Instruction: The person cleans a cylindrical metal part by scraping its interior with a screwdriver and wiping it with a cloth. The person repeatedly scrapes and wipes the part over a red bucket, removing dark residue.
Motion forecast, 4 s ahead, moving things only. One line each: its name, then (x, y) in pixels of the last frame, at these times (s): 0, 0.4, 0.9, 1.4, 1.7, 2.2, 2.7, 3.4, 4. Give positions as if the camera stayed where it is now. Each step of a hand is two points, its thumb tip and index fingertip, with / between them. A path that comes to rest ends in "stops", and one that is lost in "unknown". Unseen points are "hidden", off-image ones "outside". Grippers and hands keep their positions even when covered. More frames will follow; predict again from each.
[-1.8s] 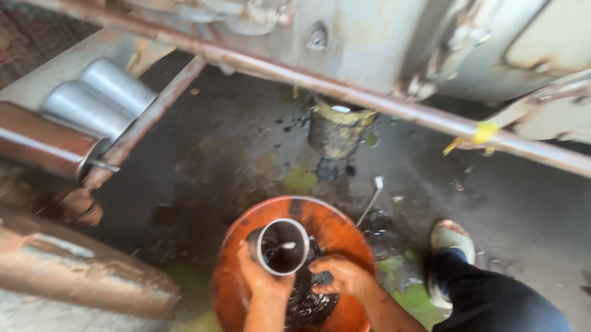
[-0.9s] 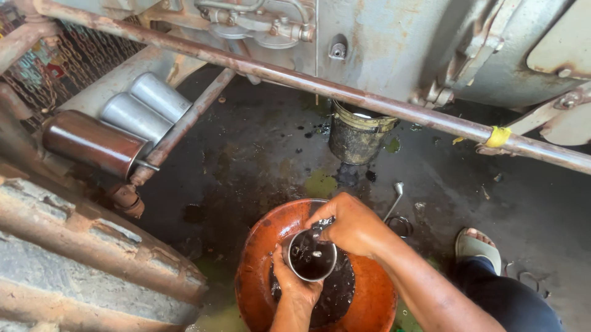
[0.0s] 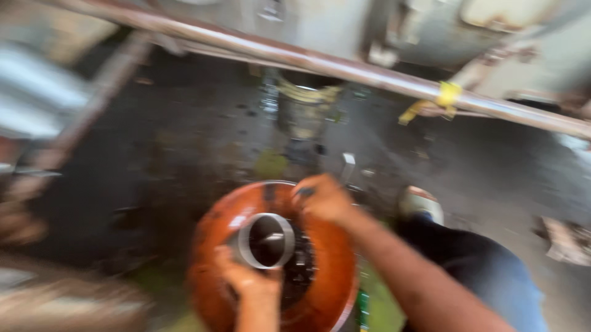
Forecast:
open metal cylinder with center rod: (264, 241) (259, 239) (267, 235) (267, 237) (270, 241) (270, 240) (275, 233) (271, 227) (275, 240)
green and yellow screwdriver: (363, 314) (363, 314) (363, 314) (363, 314) (363, 314) (363, 314) (363, 314) (354, 314) (420, 208)
small dark cleaning cloth: (306, 193) (302, 197) (297, 202) (290, 209) (275, 218) (272, 223) (273, 231) stops
left hand: (222, 247)/(246, 226) (207, 246)/(227, 230) (222, 243)/(244, 226) (224, 244)/(252, 226) (231, 242)/(258, 223) (231, 244)/(259, 226) (228, 229)/(256, 207) (231, 226)/(254, 212) (233, 232)/(260, 217)
right hand: (302, 201)/(297, 202) (320, 279)/(321, 278) (289, 250)/(284, 249) (287, 218)/(277, 200) (269, 230)/(261, 215) (266, 237)/(256, 212) (324, 213)/(304, 202) (347, 301)/(354, 305) (419, 191)/(456, 153)

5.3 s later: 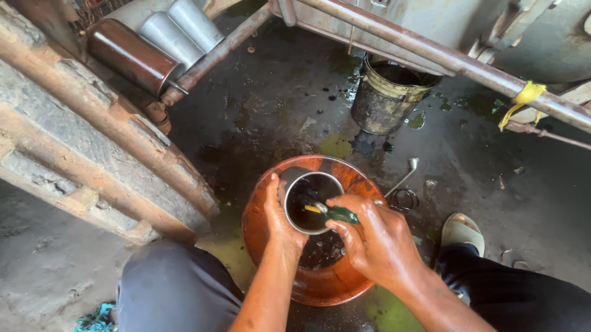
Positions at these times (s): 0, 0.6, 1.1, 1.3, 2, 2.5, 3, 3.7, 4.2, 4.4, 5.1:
open metal cylinder with center rod: (311, 200) (320, 210) (318, 210) (319, 209) (318, 207) (319, 211) (316, 214) (319, 216) (319, 215) (316, 213) (322, 216)
green and yellow screwdriver: (327, 211) (341, 213) (336, 213) (339, 211) (334, 211) (321, 228) (322, 234) (344, 219) (357, 233) (324, 232) (349, 234)
left hand: (272, 175)/(295, 174) (279, 188)/(308, 183) (279, 189)/(307, 183) (281, 190)/(311, 185) (281, 189)/(306, 185) (280, 188)/(305, 185) (279, 193)/(308, 190) stops
right hand: (334, 224)/(339, 200) (353, 223)/(359, 198) (351, 220)/(359, 194) (354, 224)/(360, 199) (345, 224)/(352, 204) (325, 237)/(329, 222) (327, 254)/(329, 235) (355, 240)/(353, 219) (367, 246)/(364, 230) (333, 256)/(333, 233) (360, 247)/(356, 228)

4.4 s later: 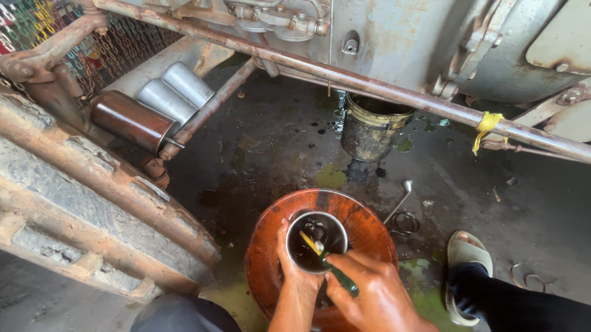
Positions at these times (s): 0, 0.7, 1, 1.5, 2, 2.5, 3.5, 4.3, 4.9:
open metal cylinder with center rod: (316, 240) (322, 242) (326, 245) (324, 245) (327, 247) (328, 245) (323, 245) stops
green and yellow screwdriver: (322, 258) (346, 259) (354, 256) (353, 271) (364, 258) (344, 250) (344, 267) (338, 263) (341, 268)
right hand: (331, 281)/(330, 258) (356, 270)/(351, 252) (361, 268)/(357, 256) (366, 284)/(357, 270) (378, 267)/(373, 254) (354, 279)/(347, 257) (359, 280)/(349, 263) (348, 280)/(341, 259) (351, 281)/(349, 271)

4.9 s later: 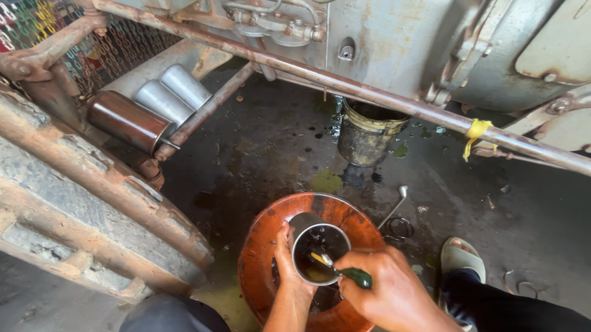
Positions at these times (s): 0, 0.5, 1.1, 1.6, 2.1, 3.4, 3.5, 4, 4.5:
open metal cylinder with center rod: (318, 250) (319, 247) (305, 243) (318, 245) (316, 247) (321, 248) (320, 248) (314, 247) (314, 249)
green and yellow screwdriver: (334, 268) (353, 262) (341, 264) (313, 267) (329, 247) (337, 247) (342, 248) (344, 272) (339, 263)
left hand: (282, 222)/(308, 218) (281, 223)/(305, 218) (269, 224)/(298, 216) (278, 228)/(297, 224) (278, 223)/(306, 217) (283, 220)/(308, 216) (282, 222)/(303, 219) (275, 226)/(303, 219) (275, 224)/(305, 218)
right hand: (345, 281)/(343, 271) (370, 276)/(363, 261) (362, 275)/(353, 259) (318, 282)/(314, 267) (337, 266)/(333, 247) (349, 265)/(343, 246) (349, 266)/(344, 243) (363, 284)/(352, 272) (346, 275)/(342, 262)

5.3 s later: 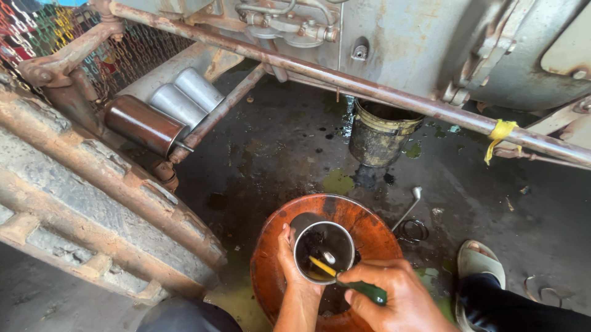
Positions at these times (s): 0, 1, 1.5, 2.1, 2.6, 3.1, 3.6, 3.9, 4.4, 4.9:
open metal cylinder with center rod: (322, 249) (315, 247) (325, 248) (319, 234) (321, 255) (328, 244) (327, 242) (329, 243) (330, 246) (325, 245)
green and yellow screwdriver: (339, 277) (362, 271) (357, 267) (359, 257) (352, 263) (335, 263) (341, 250) (356, 273) (327, 266) (340, 246)
left hand: (283, 228)/(310, 221) (277, 227)/(300, 219) (284, 220)/(304, 219) (277, 226)/(289, 224) (283, 226)/(312, 214) (286, 218)/(317, 216) (285, 219)/(311, 219) stops
right hand: (353, 297)/(346, 284) (387, 285)/(373, 272) (376, 300)/(363, 279) (382, 275)/(367, 256) (375, 283)/(360, 260) (346, 290)/(341, 264) (349, 284)/(340, 253) (372, 296)/(361, 278) (330, 283)/(327, 266) (348, 267)/(341, 249)

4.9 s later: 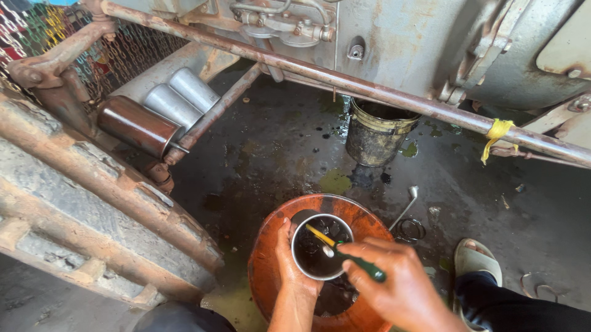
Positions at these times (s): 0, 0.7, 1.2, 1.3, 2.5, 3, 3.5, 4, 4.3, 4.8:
open metal cylinder with center rod: (321, 244) (324, 246) (323, 246) (324, 245) (320, 244) (318, 239) (310, 236) (302, 217) stops
green and yellow screwdriver: (336, 246) (319, 264) (338, 261) (340, 261) (348, 253) (354, 266) (399, 242) (447, 184) (412, 262) outside
left hand: (283, 223)/(311, 220) (285, 223)/(307, 224) (286, 223)/(310, 220) (286, 221)/(309, 218) (281, 219)/(306, 216) (278, 220)/(295, 218) (265, 224)/(268, 221) (258, 214)/(273, 210) (259, 211)/(271, 208) (262, 210)/(273, 205)
right hand: (345, 267)/(338, 249) (319, 286)/(319, 266) (344, 276)/(341, 253) (344, 275)/(341, 253) (357, 269)/(354, 250) (368, 272)/(360, 263) (430, 240)/(414, 237) (491, 191)/(468, 188) (406, 267)/(397, 271) (389, 328)/outside

